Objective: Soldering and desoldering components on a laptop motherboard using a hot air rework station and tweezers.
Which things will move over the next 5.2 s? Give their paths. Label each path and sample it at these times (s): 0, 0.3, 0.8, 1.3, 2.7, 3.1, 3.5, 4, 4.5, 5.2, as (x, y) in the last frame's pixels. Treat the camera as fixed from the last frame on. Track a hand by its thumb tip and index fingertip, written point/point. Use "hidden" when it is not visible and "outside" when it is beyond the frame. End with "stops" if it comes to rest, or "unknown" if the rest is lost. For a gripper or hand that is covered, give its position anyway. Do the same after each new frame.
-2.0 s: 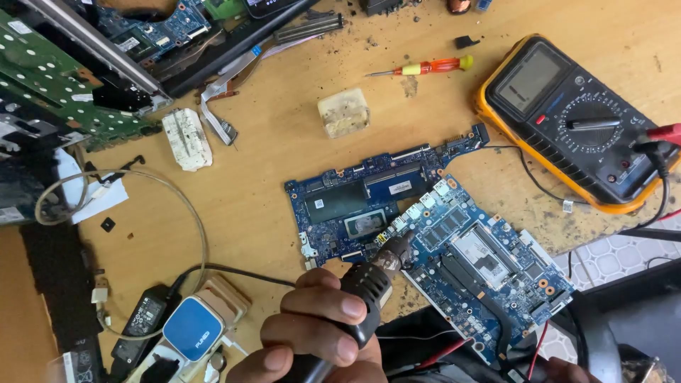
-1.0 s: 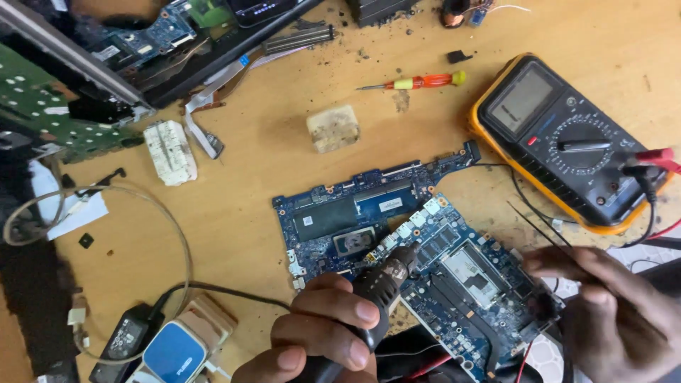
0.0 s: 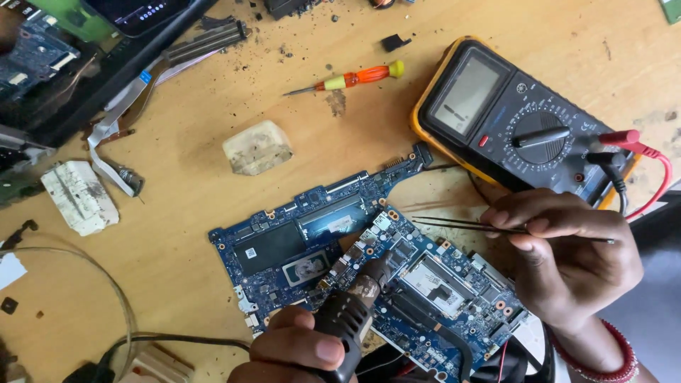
black hot air gun: (332, 338) (331, 336) (346, 321) (359, 315) (353, 343) (350, 366) (331, 379) (327, 371) outside (317, 358)
black tweezers: (511, 230) (506, 232) (510, 230) (506, 232) hidden hidden hidden hidden (545, 265) (468, 210)
blue motherboard with heat pipe: (430, 295) (430, 295) (430, 295) (430, 295) (430, 295) (426, 292) (407, 305) (407, 302) (410, 323) (410, 323)
left hand: outside/(317, 374) (351, 363)/(320, 381) (304, 382)/(284, 359) (308, 375)/(303, 347) outside/(302, 367) outside outside outside/(287, 378) outside outside/(289, 350)
right hand: (526, 241)/(542, 231) (525, 247)/(533, 232) (527, 244)/(534, 232) (522, 246)/(526, 232) (613, 302)/(601, 292) (514, 318)/(505, 304) (496, 331)/(491, 314) (523, 322)/(511, 300) (621, 272)/(575, 252) (456, 222)/(474, 208)

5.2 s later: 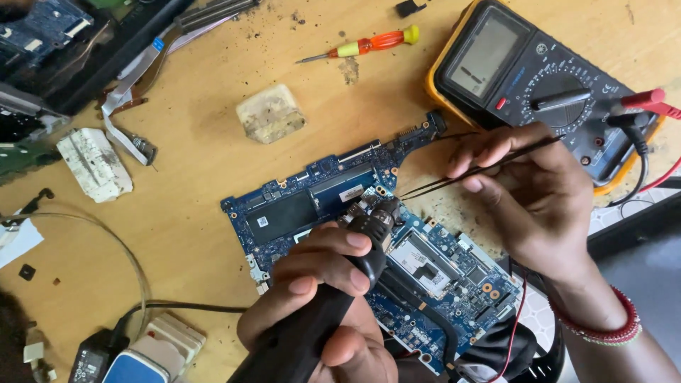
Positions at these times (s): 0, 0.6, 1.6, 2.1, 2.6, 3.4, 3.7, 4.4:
left hand: (334, 347)/(304, 282) (337, 357)/(307, 289) (340, 351)/(311, 291) (345, 352)/(311, 290) (347, 354)/(315, 287) (343, 356)/(312, 289) stops

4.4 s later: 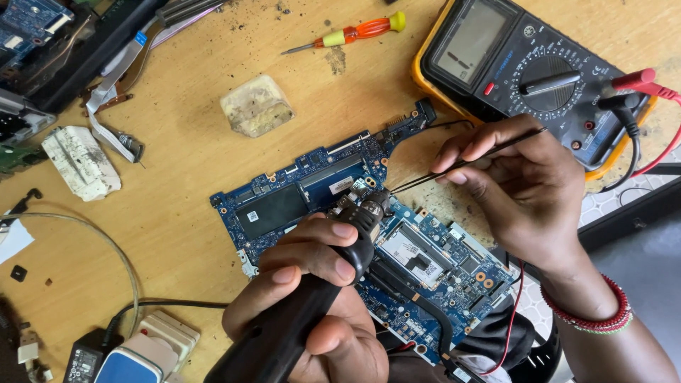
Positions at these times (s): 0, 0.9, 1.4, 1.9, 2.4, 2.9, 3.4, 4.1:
black tweezers: (467, 162) (467, 160) (471, 160) (478, 161) (489, 168) (477, 168) (476, 169) (490, 171)
right hand: (453, 176)/(477, 158) (453, 174)/(477, 156) (457, 173)/(484, 156) (462, 172)/(487, 158) (466, 158)/(488, 171) (458, 149)/(466, 167) (463, 147)/(463, 165) (482, 145)/(490, 163)

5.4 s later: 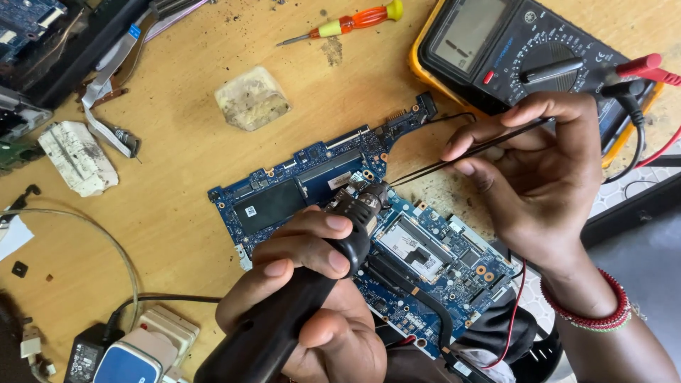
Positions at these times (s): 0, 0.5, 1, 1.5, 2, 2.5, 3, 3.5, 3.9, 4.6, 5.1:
black hot air gun: (312, 273) (293, 295) (293, 301) (298, 294) (306, 281) stops
left hand: (310, 334)/(282, 270) (297, 347)/(280, 274) (297, 353)/(279, 281) (301, 350)/(279, 277) (308, 333)/(283, 272) stops
right hand: (460, 158)/(520, 128) (465, 161)/(525, 132) (475, 156)/(530, 134) (472, 161)/(524, 131) stops

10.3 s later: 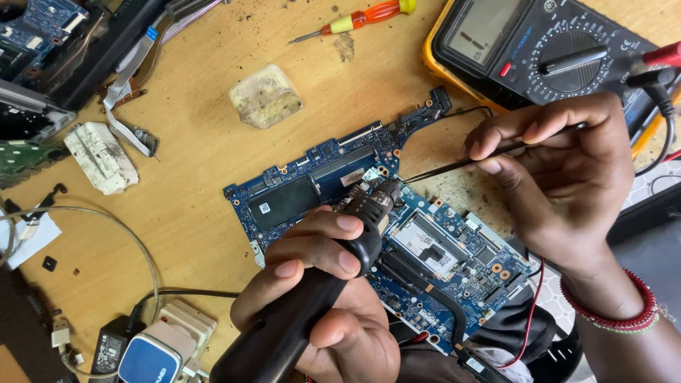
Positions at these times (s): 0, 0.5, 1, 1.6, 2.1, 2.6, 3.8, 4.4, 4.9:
black hot air gun: (319, 274) (325, 276) (324, 275) (323, 276) (323, 278) (325, 274) (334, 274) stops
black tweezers: (493, 153) (494, 153) (494, 153) (494, 153) (497, 149) (529, 148) (500, 150) (497, 153) (493, 154)
left hand: (321, 333)/(293, 271) (326, 339)/(294, 272) (324, 339)/(297, 272) (323, 339)/(295, 274) (325, 337)/(296, 273) (329, 328)/(299, 266) (342, 327)/(307, 269) (344, 327)/(307, 265) (337, 330)/(305, 268)
right hand: (490, 160)/(546, 140) (488, 159)/(545, 137) (489, 157)/(546, 139) (489, 158)/(545, 136) (493, 156)/(555, 132) (515, 154)/(531, 134) (491, 157)/(531, 140) (488, 157)/(535, 142) (485, 157)/(529, 140)

